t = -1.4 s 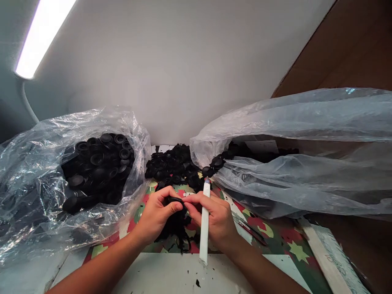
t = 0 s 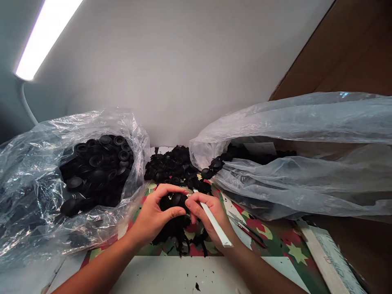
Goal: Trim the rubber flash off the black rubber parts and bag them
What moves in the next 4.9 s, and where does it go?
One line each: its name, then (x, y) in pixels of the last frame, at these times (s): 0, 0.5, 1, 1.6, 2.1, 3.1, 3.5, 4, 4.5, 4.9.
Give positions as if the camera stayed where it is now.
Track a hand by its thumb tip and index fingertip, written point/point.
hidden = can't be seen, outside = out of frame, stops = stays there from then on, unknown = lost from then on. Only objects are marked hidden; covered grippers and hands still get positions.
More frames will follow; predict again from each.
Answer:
white trimming knife: (213, 222) (216, 228) (200, 230) (201, 209) (198, 213) (201, 222) (188, 232) (193, 221) (200, 214) (206, 217)
black ribbed rubber part: (178, 203) (179, 203) (183, 198) (182, 203) (179, 202) (177, 202) (174, 201) (166, 187) (177, 194) (183, 200)
left hand: (187, 207)/(186, 193) (179, 206)/(181, 194) (184, 201)/(181, 193) (182, 209)/(188, 198) (181, 206)/(188, 200) (179, 201)/(184, 203) (178, 194)/(179, 204) (163, 183)/(170, 180) (175, 193)/(179, 184) (186, 209)/(187, 192)
right hand: (185, 198)/(189, 216) (187, 202)/(187, 217) (184, 204)/(184, 215) (179, 205)/(181, 194) (177, 203)/(186, 205) (181, 206)/(184, 219) (180, 212)/(179, 228) (177, 207)/(182, 210) (185, 198)/(184, 203) (187, 194)/(187, 211)

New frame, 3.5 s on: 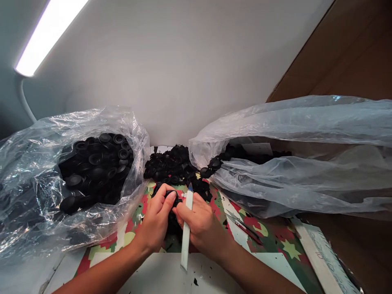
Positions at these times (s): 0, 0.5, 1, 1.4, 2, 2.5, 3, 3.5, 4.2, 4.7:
white trimming knife: (187, 229) (192, 219) (199, 211) (205, 213) (213, 214) (212, 218) (183, 218) (187, 208) (194, 208) (186, 200)
black ribbed rubber part: (173, 198) (166, 184) (177, 192) (183, 198) (185, 198) (173, 191) (113, 147) hidden hidden hidden
black ribbed rubber part: hidden hidden hidden hidden hidden hidden (175, 212) (177, 203) (174, 198) (168, 197)
left hand: (178, 192)/(179, 202) (163, 180)/(170, 178) (175, 190)/(179, 182) (185, 206)/(186, 190) (187, 205)/(184, 190) (172, 185)/(179, 193) (113, 145)/(116, 140) (124, 158)/(134, 151) (179, 203)/(181, 188) (170, 196)/(175, 191)
right hand: (180, 209)/(179, 225) (176, 205)/(181, 208) (184, 196)/(183, 200) (187, 191)/(186, 208) (192, 189)/(194, 211) (195, 195)/(206, 212) (176, 220)/(168, 207) (177, 210)/(172, 197) (178, 197)/(178, 194) (166, 197)/(176, 193)

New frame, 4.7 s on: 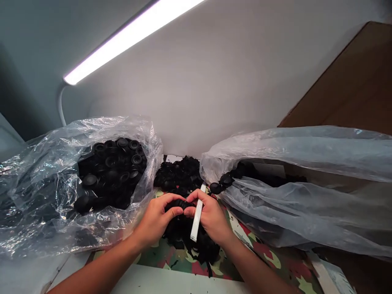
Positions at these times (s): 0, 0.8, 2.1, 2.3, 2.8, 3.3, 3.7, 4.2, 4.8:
white trimming knife: (198, 212) (199, 229) (202, 225) (213, 208) (215, 224) (220, 222) (224, 220) (201, 238) (196, 219)
black ribbed rubber part: (179, 207) (179, 212) (182, 211) (180, 209) (184, 205) (187, 205) (189, 205) (185, 206) (182, 211)
left hand: (182, 207)/(187, 201) (180, 216)/(188, 219) (184, 211)/(189, 215) (183, 207)/(188, 209) (185, 206)/(188, 200) (188, 211)/(189, 198) (188, 208)/(189, 197) (188, 206)/(183, 200) (170, 216)/(192, 202)
right hand: (179, 206)/(187, 204) (184, 214)/(188, 222) (194, 208)/(187, 212) (204, 198)/(199, 200) (190, 203)/(187, 209) (194, 203)/(194, 212) (196, 201)/(197, 212) (186, 216)/(185, 227) (179, 212)/(182, 207)

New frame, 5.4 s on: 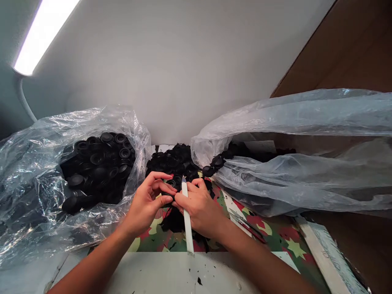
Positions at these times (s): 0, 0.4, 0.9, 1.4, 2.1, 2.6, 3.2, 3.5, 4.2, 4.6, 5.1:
white trimming knife: (187, 216) (175, 239) (204, 212) (195, 211) (209, 213) (214, 210) (211, 203) (208, 209) (201, 202) (220, 200) (210, 208)
black ribbed rubber part: (171, 189) (174, 191) (173, 193) (175, 199) (179, 196) (181, 196) (169, 194) hidden hidden hidden hidden
black ribbed rubber part: hidden hidden hidden hidden hidden hidden hidden hidden (177, 196) (177, 192) (170, 188)
left hand: (175, 196)/(170, 179) (155, 171)/(144, 165) (176, 196)/(170, 171) (176, 204)/(176, 173) (178, 202)/(182, 188) (181, 203)/(179, 188) (165, 188)/(175, 180) (158, 182)/(163, 174) (178, 204)/(173, 208) (181, 204)/(181, 186) (178, 191)/(168, 185)
right hand: (177, 200)/(179, 208) (163, 215)/(170, 226) (188, 193)/(181, 191) (187, 193)/(181, 199) (181, 192)/(181, 199) (187, 192)/(188, 201) (194, 182)/(191, 184) (191, 184)/(185, 190) (188, 188)/(188, 200) (211, 181)/(190, 175) (187, 192)/(187, 198)

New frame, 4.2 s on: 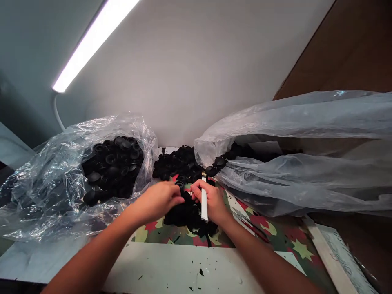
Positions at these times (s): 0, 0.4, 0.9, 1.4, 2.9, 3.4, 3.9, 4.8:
white trimming knife: (204, 198) (221, 196) (211, 202) (207, 209) (216, 201) (209, 193) (225, 197) (210, 191)
black ribbed rubber part: (181, 192) (182, 188) (175, 184) (176, 184) (177, 183) (178, 187) (178, 182) (177, 187)
left hand: (182, 199)/(178, 203) (185, 199)/(185, 183) (182, 187)/(174, 182) (184, 191)/(175, 174) (181, 189)/(175, 177) (183, 189)/(175, 169) (182, 186)/(175, 181) (180, 189)/(176, 182)
right hand: (191, 185)/(192, 196) (212, 177)/(194, 173) (190, 188)/(190, 193) (189, 192)/(185, 193) (192, 188)/(193, 196) (194, 187)/(193, 191) (199, 181)/(201, 191) (196, 187)/(196, 192)

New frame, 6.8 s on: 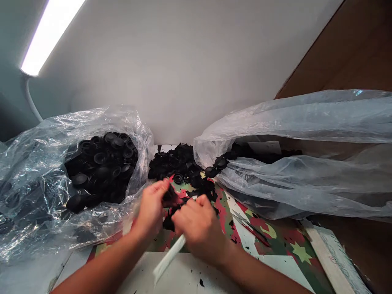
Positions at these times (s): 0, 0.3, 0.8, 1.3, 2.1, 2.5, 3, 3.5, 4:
white trimming knife: (171, 256) (177, 239) (217, 194) (222, 197) (206, 217) (193, 222) (195, 224) (179, 240) (176, 243)
black ribbed rubber part: (170, 194) (167, 184) (182, 194) (183, 195) (180, 197) (182, 202) (181, 201) (175, 206) (173, 203)
left hand: (173, 178)/(172, 191) (166, 180)/(170, 180) (188, 200)/(185, 187) (179, 197)/(181, 188) (182, 197)/(179, 177) (181, 208)/(194, 199) (185, 204)/(189, 199) (184, 192)/(177, 205) (172, 183)/(166, 195)
right hand: (177, 214)/(179, 230) (165, 219)/(164, 217) (187, 193)/(191, 207) (190, 195)/(195, 211) (192, 197)/(189, 205) (180, 206)/(188, 206) (185, 199)/(187, 209) (183, 205)/(183, 220) (179, 215)/(180, 232)

